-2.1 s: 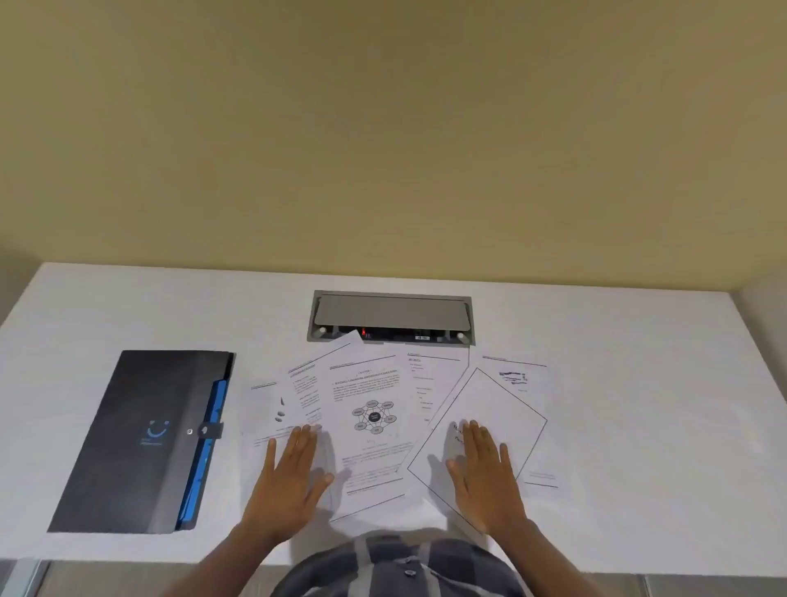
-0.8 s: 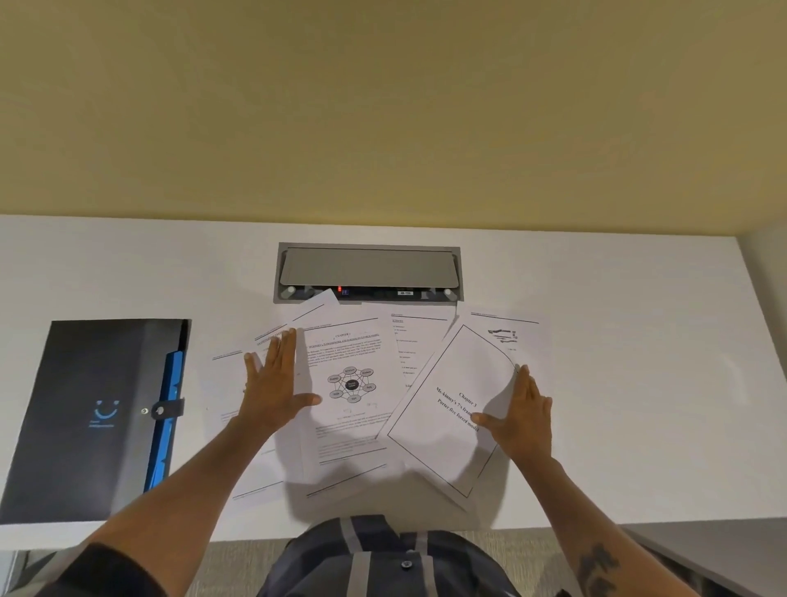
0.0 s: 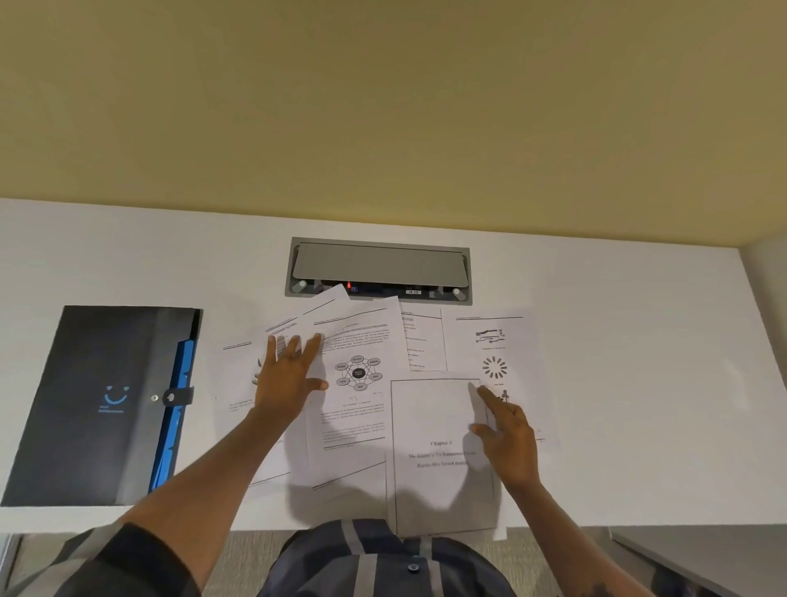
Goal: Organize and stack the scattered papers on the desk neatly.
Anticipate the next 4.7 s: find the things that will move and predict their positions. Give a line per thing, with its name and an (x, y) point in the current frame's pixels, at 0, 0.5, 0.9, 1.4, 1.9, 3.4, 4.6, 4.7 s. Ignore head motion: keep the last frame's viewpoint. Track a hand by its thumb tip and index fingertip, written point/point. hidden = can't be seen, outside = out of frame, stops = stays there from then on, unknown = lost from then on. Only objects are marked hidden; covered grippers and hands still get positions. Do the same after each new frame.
Chapter 3 title sheet: (443, 453) (415, 459) (386, 412) (373, 408) (366, 411) (386, 368) (364, 438) (364, 438)
sheet with bubble diagram: (357, 388) (350, 391) (320, 405) hidden hidden hidden hidden hidden
left hand: (328, 379)/(315, 332) (304, 366)/(315, 358) (310, 372)/(319, 362) (309, 384)/(315, 362) (316, 381)/(294, 359) (344, 364)/(326, 337) (287, 410)/(296, 405) (288, 414)/(294, 416)
right hand: (474, 427)/(482, 388) (453, 432)/(459, 415) (429, 380)/(434, 387) (408, 370)/(422, 358) (404, 379)/(413, 385) (419, 375)/(439, 354) (497, 377)/(517, 308) (504, 379)/(525, 306)

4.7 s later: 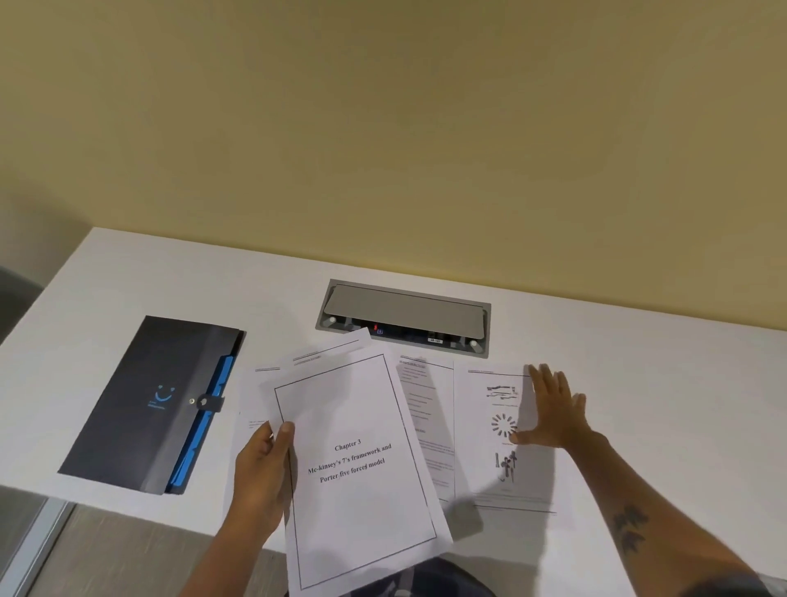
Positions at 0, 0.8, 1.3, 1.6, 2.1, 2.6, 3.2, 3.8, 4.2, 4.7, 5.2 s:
Chapter 3 title sheet: (354, 465) (367, 459) (373, 472) (367, 487) (320, 475) (301, 472) (303, 455) (315, 471) (303, 486) (239, 473) (219, 484)
sheet with starburst illustrations: (504, 436) (507, 455) (470, 466) hidden hidden hidden hidden hidden hidden hidden hidden
sheet with headings and lists: (429, 412) (429, 412) (429, 412) (429, 412) (413, 428) (410, 421) (468, 447) (372, 457) hidden hidden hidden
sheet with text paragraphs: (325, 354) (325, 354) (325, 354) (325, 354) (325, 354) (325, 354) (325, 354) (325, 354) (325, 354) (334, 408) (332, 415)
left hand: (290, 429)/(297, 433) (299, 421)/(308, 412) (311, 411)/(325, 411) (308, 426)/(319, 422) (254, 447)/(262, 445) (230, 452)/(239, 445) (238, 430)/(245, 422) (254, 438)/(268, 436) (244, 461)/(250, 453) (170, 470)/(178, 458) (152, 477)/(162, 462)
right hand: (507, 435)/(536, 364) (539, 438)/(548, 445) (477, 421)/(468, 413) (420, 446)/(406, 433) (428, 414)/(464, 356) (442, 426)/(462, 376) (506, 436)/(513, 436) (396, 415)/(382, 410) (333, 437)/(324, 434) (341, 363)/(368, 332) (339, 366)/(362, 320)

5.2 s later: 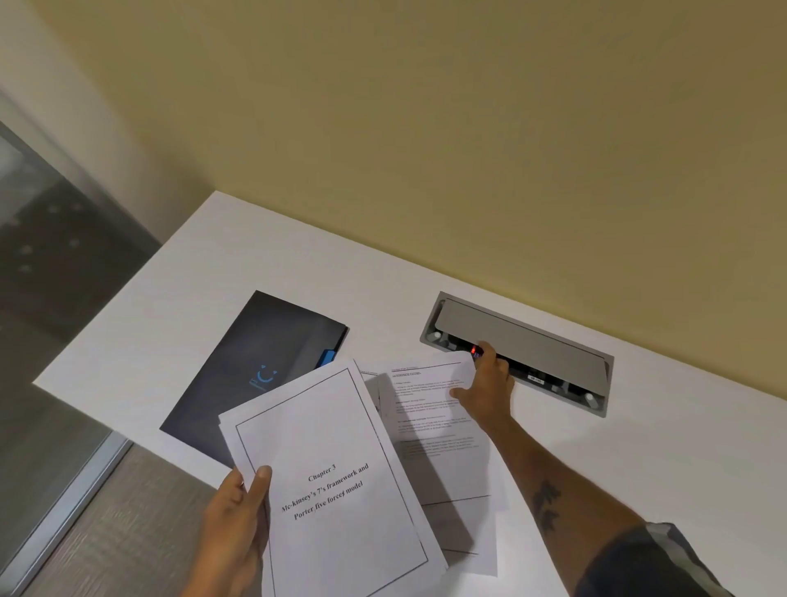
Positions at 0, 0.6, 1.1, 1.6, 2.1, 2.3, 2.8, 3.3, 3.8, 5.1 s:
Chapter 3 title sheet: (327, 492) (350, 474) (346, 501) (306, 517) (309, 505) (320, 494) (357, 481) (356, 498) (304, 520) (397, 479)
sheet with text paragraphs: (438, 443) (455, 446) (418, 429) hidden hidden hidden hidden hidden hidden hidden
sheet with printed table: (467, 542) (467, 542) (467, 542) (431, 499) (431, 495) (447, 493) (468, 506) hidden hidden hidden
sheet with petal-like illustrations: (379, 438) (379, 438) (379, 438) (379, 438) (379, 438) (379, 438) (379, 446) (380, 453) (380, 460) (490, 472)
left hand: (268, 470)/(275, 455) (296, 441)/(307, 438) (292, 463)/(307, 451) (245, 495)/(253, 482) (246, 483)/(257, 473) (259, 471)/(271, 461) (301, 448)/(314, 441) (298, 471)/(310, 462) (243, 503)/(245, 496) (340, 440)/(347, 432)
right hand: (450, 392)/(480, 347) (488, 380)/(486, 367) (406, 421)/(392, 428) (442, 450)/(475, 389) (452, 465)/(484, 411) (472, 480)/(502, 439) (485, 433)/(473, 424) (392, 454)/(380, 445) (400, 435)/(430, 363) (482, 445)/(467, 436)

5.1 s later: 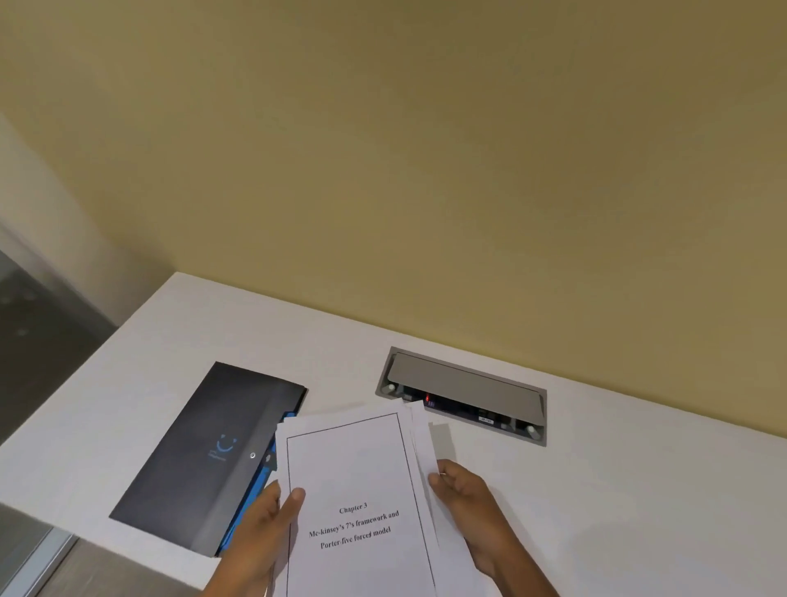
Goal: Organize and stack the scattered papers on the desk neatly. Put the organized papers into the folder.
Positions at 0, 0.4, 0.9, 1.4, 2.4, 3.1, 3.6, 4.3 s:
black and blue smiley folder: (211, 452) (211, 452) (211, 452) (211, 452) (211, 452) (213, 447) (211, 443) (344, 471)
Chapter 3 title sheet: (357, 524) (399, 525) (455, 479) (463, 510) (458, 495) (469, 553) (465, 555) (519, 521)
left hand: (300, 493)/(307, 485) (344, 482)/(335, 475) (403, 451)/(404, 427) (419, 498)/(424, 479) (409, 493)/(416, 476) (257, 512)/(231, 488) (235, 489)/(233, 452) (329, 487)/(339, 437)
right hand: (431, 478)/(417, 471) (464, 475)/(437, 486) (501, 485)/(503, 465) (489, 527)/(509, 501) (489, 516)/(500, 496) (503, 568)/(509, 564) (504, 576)/(507, 579) (574, 540)/(571, 536)

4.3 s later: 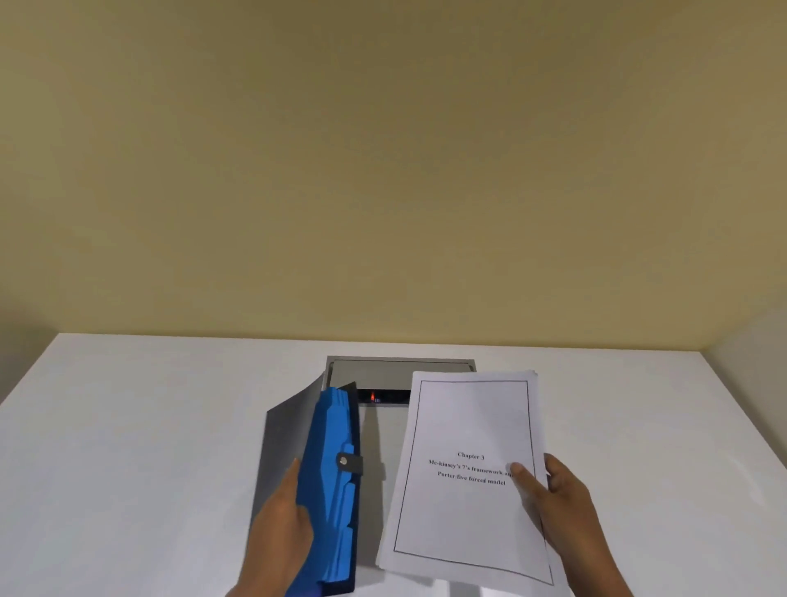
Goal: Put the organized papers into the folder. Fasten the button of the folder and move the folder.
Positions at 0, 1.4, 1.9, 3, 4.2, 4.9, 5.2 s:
black and blue smiley folder: (305, 486) (408, 502) (415, 504) (402, 503) (393, 498) (389, 499) (341, 506)
Chapter 3 title sheet: (470, 470) (425, 481) (414, 474) hidden hidden hidden hidden
left hand: (292, 503)/(292, 453) (404, 505)/(389, 471) (403, 506)/(389, 473) (438, 530)/(423, 487) (400, 533)/(383, 480) (316, 551)/(318, 538) (280, 551)/(272, 551)
right hand: (514, 469)/(511, 467) (433, 454)/(438, 441) (410, 480)/(418, 460) (475, 518)/(467, 504) (435, 492)/(434, 496) (433, 536)/(446, 519) (386, 542)/(390, 528)

